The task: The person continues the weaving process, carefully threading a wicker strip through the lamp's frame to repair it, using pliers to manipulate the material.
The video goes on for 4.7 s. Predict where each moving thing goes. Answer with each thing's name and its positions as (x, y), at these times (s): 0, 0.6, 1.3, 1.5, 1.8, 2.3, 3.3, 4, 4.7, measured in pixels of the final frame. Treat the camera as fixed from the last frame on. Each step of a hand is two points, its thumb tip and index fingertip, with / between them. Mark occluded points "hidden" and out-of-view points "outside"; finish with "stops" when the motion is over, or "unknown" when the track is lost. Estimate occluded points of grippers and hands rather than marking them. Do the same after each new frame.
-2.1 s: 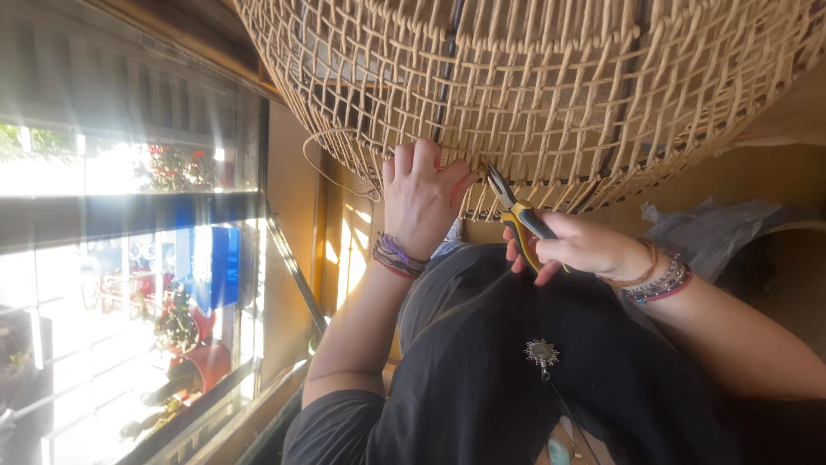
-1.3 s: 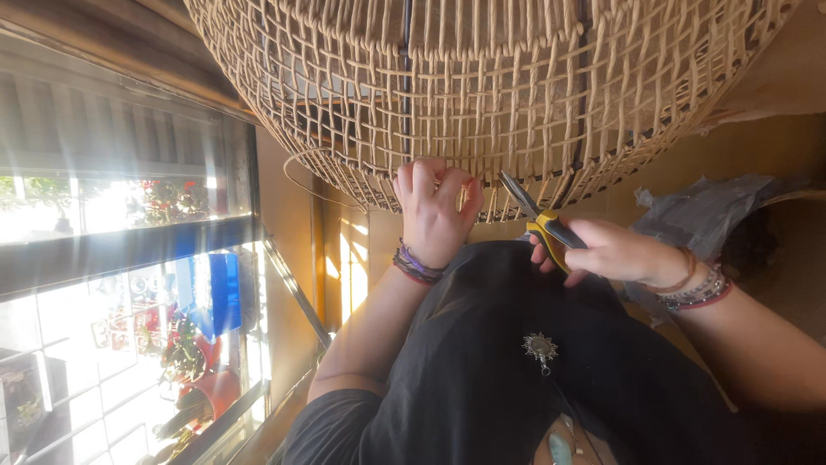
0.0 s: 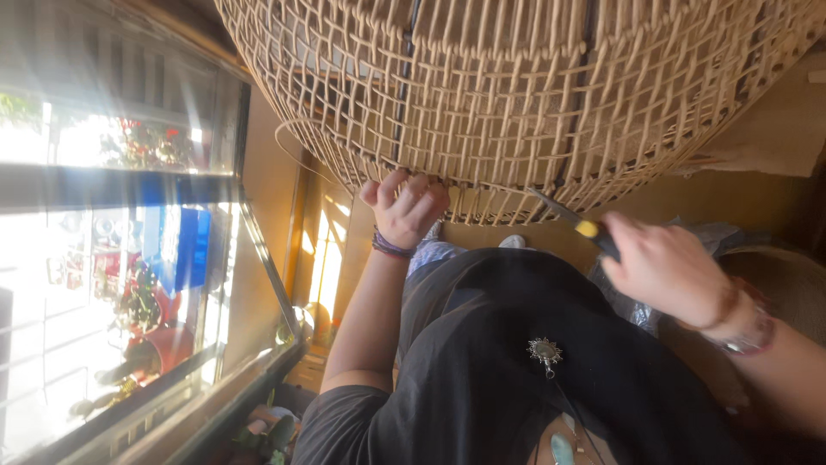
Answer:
yellow and black pliers: (586, 227) (561, 227) (575, 224) (582, 231) (585, 232) (583, 207) (602, 213) (725, 186) (725, 84)
large woven wicker lampshade: (510, 90) (533, 95) (509, 74) (488, 76) (488, 76) (492, 82) (514, 86) (534, 50) (579, 37)
long thin wicker strip: (503, 187) (513, 189) (519, 175) (528, 180) (547, 178) (540, 169) (526, 187) (634, 176) (634, 176)
left hand: (434, 178)/(433, 193) (496, 191)/(489, 196) (501, 196)/(472, 175) (517, 188)/(505, 173) (540, 182)/(529, 182) (540, 179)/(509, 185) (491, 190)/(481, 193) (513, 195)/(491, 189) (557, 182)/(536, 179)
right hand: (615, 251)/(617, 239) (585, 259)/(565, 256) (599, 253)/(604, 238) (604, 261)/(609, 241) (602, 271)/(583, 260) (614, 239)/(588, 239) (638, 231)/(643, 219) (744, 209)/(737, 177) (699, 96)/(739, 92)

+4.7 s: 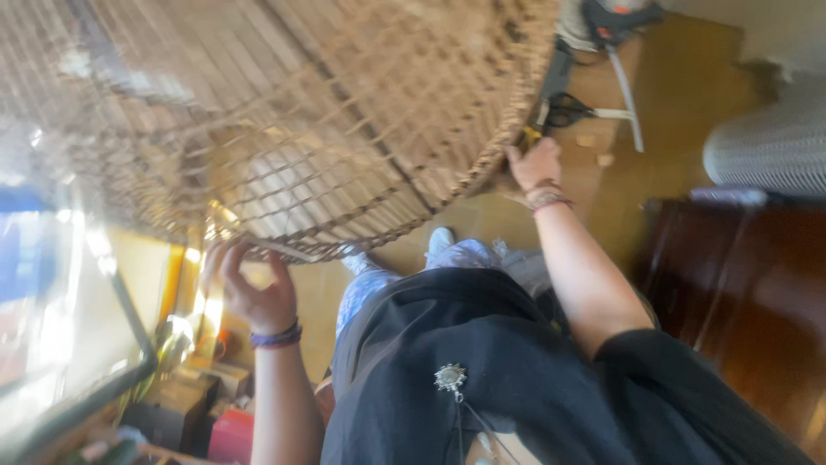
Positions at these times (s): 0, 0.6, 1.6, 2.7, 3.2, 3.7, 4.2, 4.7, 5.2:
yellow and black pliers: (532, 134) (507, 164) stops
large woven wicker lampshade: (284, 103) (247, 138) (266, 142) (249, 134) (262, 127) (277, 137) (274, 132) (269, 131) (250, 132)
long thin wicker strip: (294, 251) (270, 251) (353, 235) (344, 246) (305, 255) (255, 245) (257, 242) (281, 256) (348, 264)
left hand: (271, 242)/(243, 240) (201, 248)/(185, 241) (212, 241)/(203, 230) (230, 240)/(218, 232) (237, 231)/(216, 230) (230, 237)/(214, 227) (227, 239)/(210, 227) (225, 240)/(210, 229) (223, 248)/(208, 231)
right hand: (506, 145)/(542, 143) (313, 254)/(296, 240) (405, 281)/(442, 272) (400, 259)/(411, 265) (362, 263)/(388, 305) (275, 238)/(309, 262) (279, 237)/(289, 265) (322, 240)/(338, 297) (383, 273)/(411, 307)

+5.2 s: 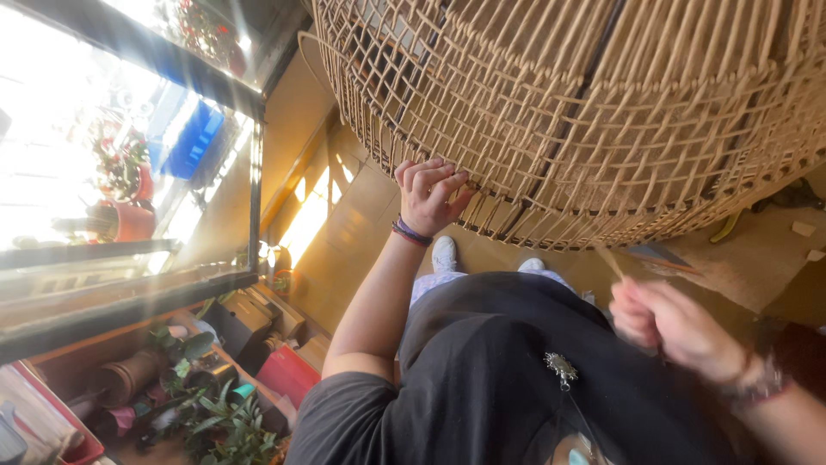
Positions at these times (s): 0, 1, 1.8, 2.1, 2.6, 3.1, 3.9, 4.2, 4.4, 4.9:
large woven wicker lampshade: (568, 103) (570, 121) (572, 112) (576, 110) stops
long thin wicker strip: (604, 253) (536, 208) (577, 242) (537, 204) (581, 237) (578, 244) (550, 213) (560, 227) (619, 242) (576, 239)
right hand: (625, 275)/(647, 318) (543, 209)/(563, 242) (631, 282)/(653, 321) (548, 211)/(534, 249) (631, 257)/(638, 303) (631, 276)/(654, 321) (569, 217)/(575, 262) (586, 245)/(610, 279) (636, 267)/(656, 305) (628, 270)/(650, 308)

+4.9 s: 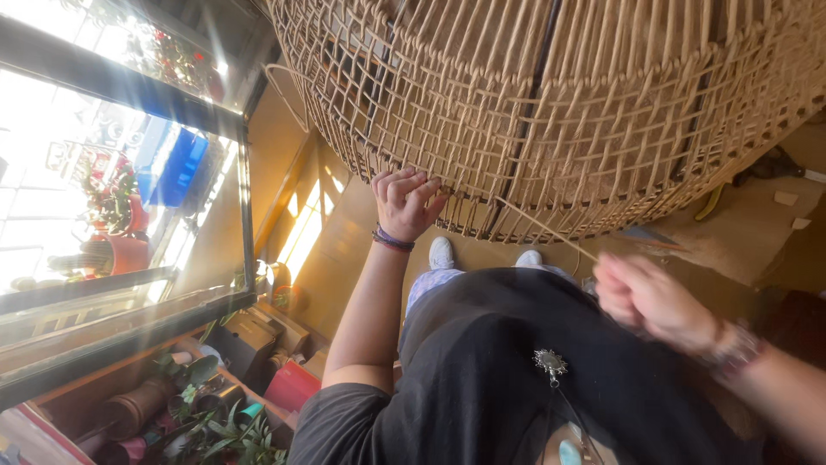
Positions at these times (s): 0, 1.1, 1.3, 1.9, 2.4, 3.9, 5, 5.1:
large woven wicker lampshade: (542, 101) (541, 102) (537, 99) (535, 99) (537, 104) (531, 97) (529, 103) (526, 108)
long thin wicker strip: (552, 232) (503, 203) (527, 217) (549, 232) (509, 202) (565, 210) (545, 228) (550, 221)
right hand: (605, 258)/(629, 294) (514, 202)/(537, 236) (553, 223)/(579, 254) (595, 265)/(623, 301) (517, 206)/(537, 238) (593, 242)/(619, 272) (587, 254)/(610, 282) (587, 243)/(615, 272)

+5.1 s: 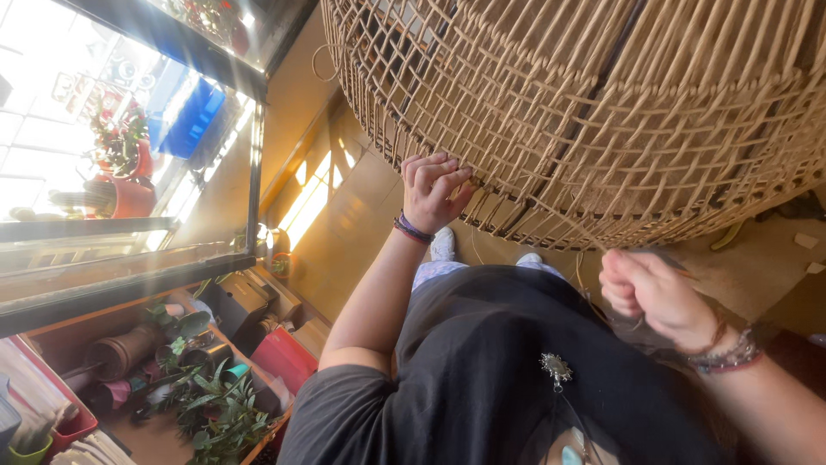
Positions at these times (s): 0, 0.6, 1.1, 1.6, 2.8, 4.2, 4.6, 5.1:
large woven wicker lampshade: (573, 106) (572, 106) (567, 108) (568, 100) (523, 115) (484, 101) (491, 99) (500, 96)
long thin wicker strip: (576, 226) (574, 232) (559, 215) (540, 204) (558, 214) (563, 218) (568, 212) (565, 210)
left hand: (475, 182)/(468, 172) (478, 184)/(469, 173) (478, 186)/(470, 176) (479, 183)/(469, 173) (460, 188)/(452, 159) (416, 143)/(406, 111) (411, 138)/(406, 109) (397, 128)/(384, 82)
right hand: (610, 254)/(634, 288) (615, 266)/(639, 296) (583, 227)/(602, 261) (544, 205)/(557, 239) (578, 213)/(606, 244) (583, 216)/(614, 252) stops

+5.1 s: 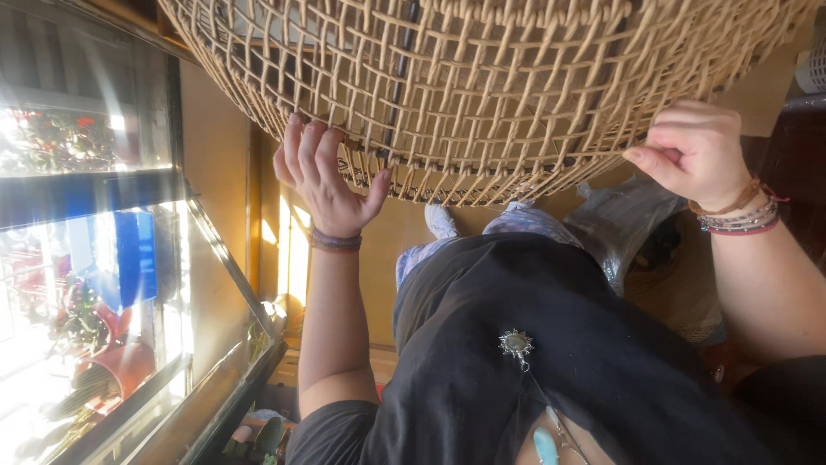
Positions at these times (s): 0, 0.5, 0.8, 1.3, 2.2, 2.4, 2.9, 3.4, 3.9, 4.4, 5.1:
large woven wicker lampshade: (478, 78) (468, 75) (463, 73) outside outside outside outside outside outside outside outside
long thin wicker strip: (600, 154) (594, 153) (596, 154) hidden hidden hidden hidden (297, 87) (354, 134) (599, 235) (663, 281)
left hand: (387, 172)/(341, 132) (514, 167)/(529, 160) (504, 167)/(536, 158) (529, 172)/(531, 171) (413, 161)/(417, 167) (322, 105)/(321, 99) (261, 54)/(268, 50) (293, 94)/(283, 51) (301, 95)/(291, 57) (462, 234)/(439, 236) (647, 280)/(613, 294)
right hand: (626, 148)/(671, 165) (626, 148)/(676, 163) (626, 149)/(676, 164) (717, 107)/(731, 52) outside outside outside (311, 110)/(321, 95) (406, 174)/(405, 185) (763, 266)/(751, 253) (691, 285)/(691, 279)

